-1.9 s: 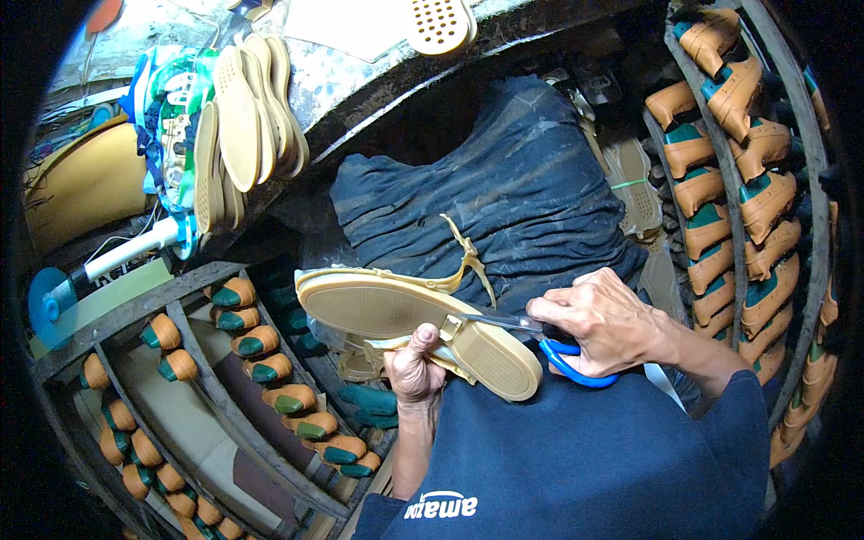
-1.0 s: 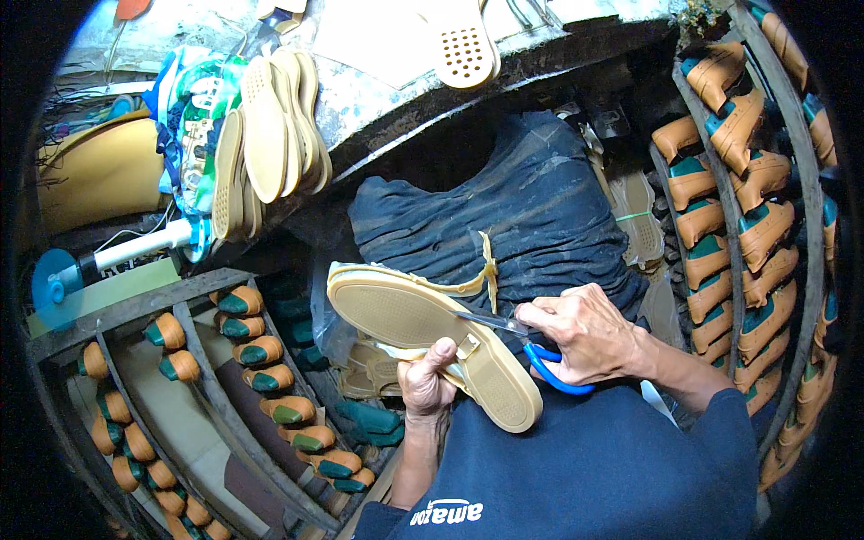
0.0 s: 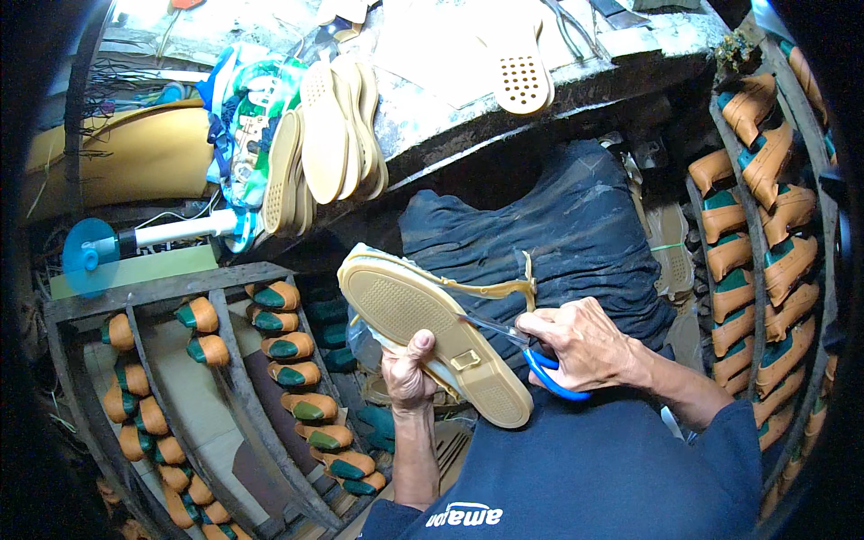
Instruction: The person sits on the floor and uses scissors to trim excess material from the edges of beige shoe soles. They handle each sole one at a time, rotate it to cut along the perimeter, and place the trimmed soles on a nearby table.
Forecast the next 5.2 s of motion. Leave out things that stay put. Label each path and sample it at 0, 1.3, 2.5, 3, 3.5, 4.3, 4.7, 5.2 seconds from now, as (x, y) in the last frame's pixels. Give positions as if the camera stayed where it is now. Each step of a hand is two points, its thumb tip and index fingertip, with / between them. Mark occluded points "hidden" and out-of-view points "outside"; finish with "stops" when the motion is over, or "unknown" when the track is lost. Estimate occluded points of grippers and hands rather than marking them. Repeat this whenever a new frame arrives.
scissors with blue and red handles: (529, 348) (503, 349) (487, 355) (496, 354) (523, 355) (533, 362) (576, 366) (560, 371)
beige rubber shoe sole: (432, 332) (431, 337) (432, 357) (434, 359) (436, 368) (459, 376) (460, 386) (475, 387)
left hand: (423, 336)/(414, 302) (412, 329)/(403, 292) (416, 353)/(407, 316) (427, 356)/(418, 318) (429, 367)/(428, 338) (455, 382)/(453, 349) (457, 394)/(460, 366) (470, 394)/(473, 365)
right hand: (534, 373)/(528, 333) (500, 366)/(502, 323) (486, 373)/(492, 336) (493, 378)/(499, 337) (522, 369)/(527, 345) (529, 377)/(531, 342) (584, 375)/(580, 349) (558, 389)/(555, 348)

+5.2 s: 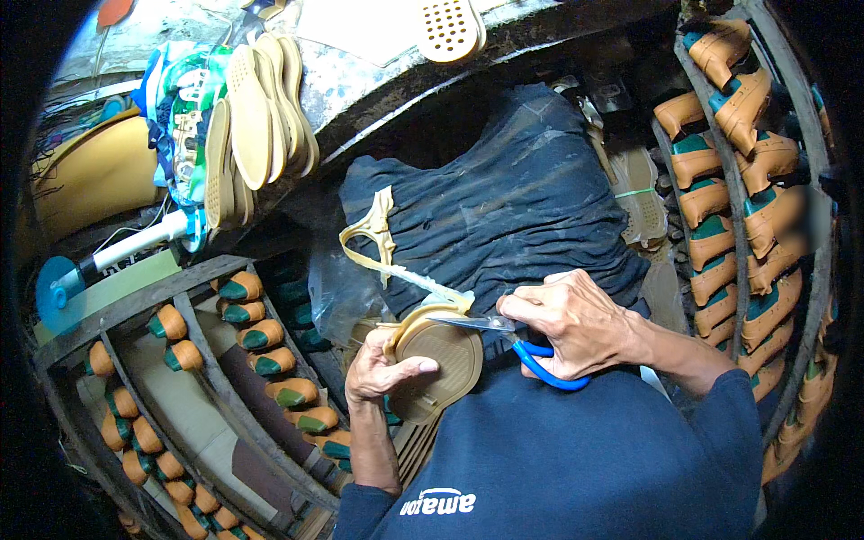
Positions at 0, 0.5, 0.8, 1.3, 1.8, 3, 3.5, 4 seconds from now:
scissors with blue and red handles: (520, 339) (525, 338) (530, 337) (548, 342) (525, 304) (492, 327) (543, 305) (529, 211)
beige rubber shoe sole: (435, 360) (441, 363) (440, 365) (442, 368) (417, 343) (408, 356) (216, 309) (327, 333)
left hand: (430, 368)/(431, 336) (438, 371)/(438, 339) (438, 370)/(439, 340) (441, 377)/(447, 347) (410, 345)/(403, 311) (408, 361)/(399, 323) (248, 406)/(221, 383) (333, 340)/(311, 310)
right hand: (520, 359)/(512, 315) (528, 355)/(519, 315) (534, 351)/(530, 319) (553, 351)/(547, 323) (517, 320)/(511, 294) (501, 339)/(490, 301) (528, 310)/(521, 287) (513, 226)/(519, 234)

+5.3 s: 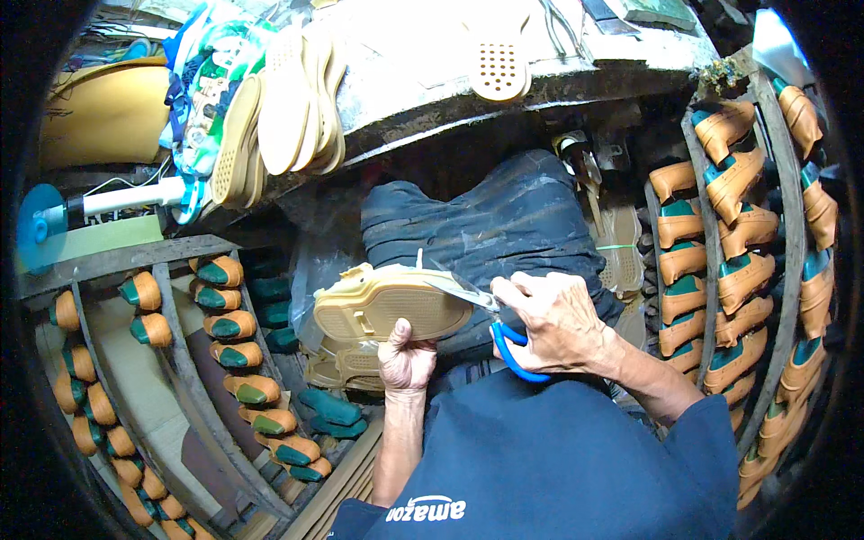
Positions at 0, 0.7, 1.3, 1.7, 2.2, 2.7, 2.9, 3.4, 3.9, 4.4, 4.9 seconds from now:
scissors with blue and red handles: (498, 321) (536, 342) (532, 347) (541, 350) (537, 349) (536, 348) (540, 350) (536, 352) (548, 346) stops
beige rubber shoe sole: (391, 306) (383, 302) (399, 302) (400, 300) (397, 284) (421, 295) (418, 297) (427, 298) (434, 295) (444, 293) (447, 298)
left hand: (396, 322)/(390, 292) (394, 324)/(384, 289) (411, 330)/(404, 292) (412, 329)/(405, 293) (403, 305)/(382, 271) (434, 323)/(410, 280) (432, 325)/(410, 281) (442, 331)/(424, 287) (432, 318)/(420, 282) (450, 321)/(438, 278) (446, 314)/(430, 271)
right hand: (497, 334)/(505, 296) (538, 351)/(543, 331) (534, 362)/(538, 332) (542, 357)/(544, 337) (539, 367)/(543, 340) (535, 363)/(541, 340) (543, 360)/(544, 342) (535, 369)/(543, 343) (553, 360)/(550, 340) (548, 359)/(550, 341) (556, 357)/(554, 343)

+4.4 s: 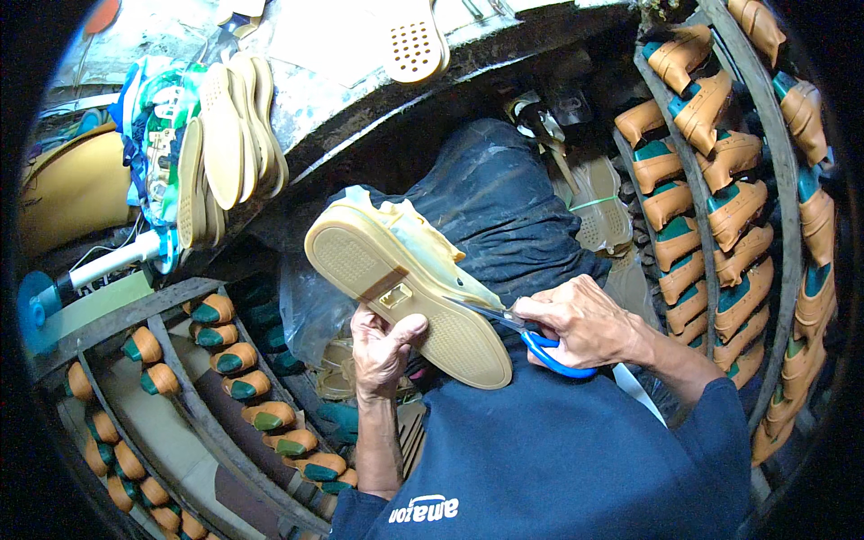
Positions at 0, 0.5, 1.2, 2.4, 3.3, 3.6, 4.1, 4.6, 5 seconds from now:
scissors with blue and red handles: (527, 331) (528, 328) (533, 324) (519, 325) (506, 320) (513, 321) (478, 325) (457, 323) (455, 313)
beige rubber shoe sole: (409, 294) (416, 297) (436, 310) (448, 316) (457, 324) (459, 319) (423, 321) (411, 329) (422, 331)
left hand: (420, 321)/(401, 280) (418, 314)/(395, 273) (438, 312)/(420, 280) (447, 325)/(443, 287) (446, 314)/(439, 280) (438, 314)/(431, 280) (393, 296)/(385, 265) (391, 301)/(389, 274) (403, 309)/(392, 277)
right hand: (530, 342)/(529, 322) (540, 338)/(535, 323) (537, 331)/(534, 314) (522, 338)/(524, 315) (511, 332)/(514, 302) (509, 329)/(516, 306) (477, 340)/(476, 309) (459, 335)/(457, 300) (458, 318)/(456, 293)

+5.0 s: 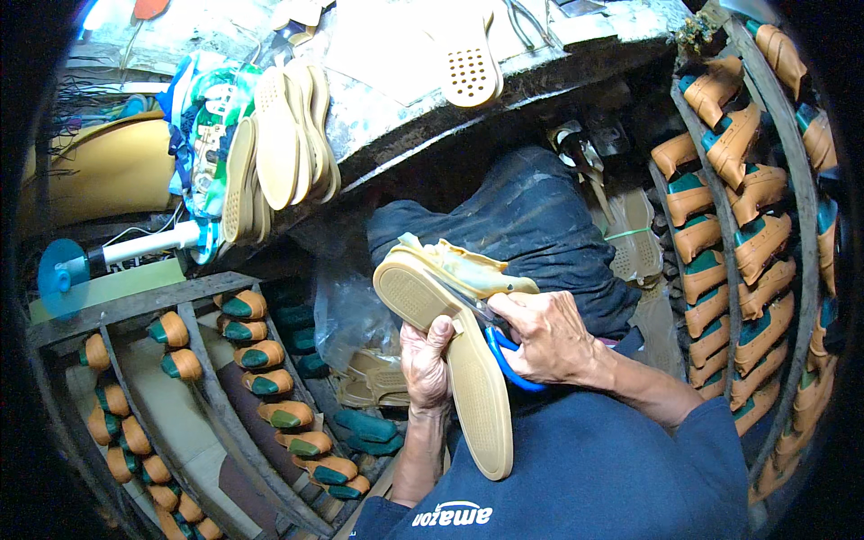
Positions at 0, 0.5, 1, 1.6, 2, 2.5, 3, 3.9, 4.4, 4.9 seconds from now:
scissors with blue and red handles: (493, 329) (466, 332) (440, 317) (450, 317) (454, 310) (457, 317) (486, 328) (530, 325) (499, 304) (574, 237)
beige rubber shoe sole: (459, 344) (400, 324) (410, 343) (410, 338) (414, 342) (417, 350) (417, 360) (421, 345) (431, 314) (399, 338)
left hand: (443, 321)/(435, 291) (365, 289)/(364, 259) (379, 308)/(375, 276) (386, 307)/(386, 277) (395, 315)/(395, 285) (399, 328)/(393, 294) (415, 343)/(410, 307) (416, 326)/(419, 298) (386, 274)/(423, 260) (385, 286)/(423, 256)
right hand: (495, 334)/(496, 310) (469, 351)/(465, 319) (441, 325)/(443, 295) (450, 326)/(452, 300) (452, 308)/(461, 289) (456, 328)/(460, 294) (490, 333)/(491, 306) (521, 328)/(524, 310) (488, 310)/(491, 281) (558, 245)/(556, 248)

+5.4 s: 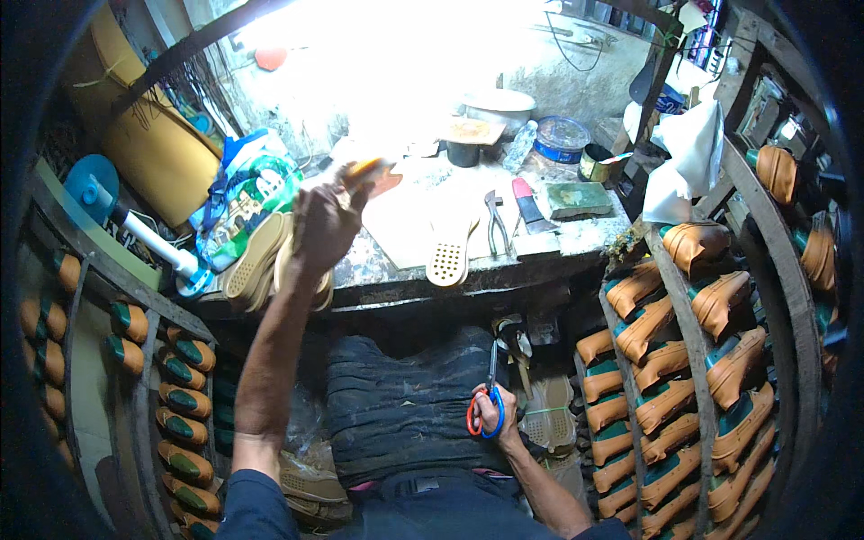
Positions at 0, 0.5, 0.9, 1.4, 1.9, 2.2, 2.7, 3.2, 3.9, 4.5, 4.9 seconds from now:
scissors with blue and red handles: (489, 391) (486, 392) (493, 404) (518, 379) (513, 377) (520, 380) (519, 384) (499, 373) (485, 366) (445, 400) (442, 389)
beige rubber shoe sole: (359, 177) (451, 237) stops
beige rubber shoe sole: hidden hidden hidden hidden hidden hidden hidden (398, 419) (301, 374) (328, 371) (330, 384)
left hand: (366, 199)/(357, 183) (398, 383)/(393, 360) (423, 397)/(422, 388) (405, 406)/(404, 405) (422, 403)/(420, 405) (429, 383)/(425, 384) (436, 379)/(428, 380) (389, 405)/(380, 407) (309, 388)/(309, 365) (330, 380)/(332, 365) (334, 391)/(332, 377)
right hand: (480, 394)/(475, 395) (478, 392)/(474, 395) (485, 401)/(481, 401) (508, 373)/(507, 363) (504, 379)/(514, 365) (515, 392)/(529, 355) (514, 394)/(525, 358) (489, 376)/(501, 357) (483, 356)/(475, 348) (429, 410)/(425, 402) (425, 392)/(421, 394)

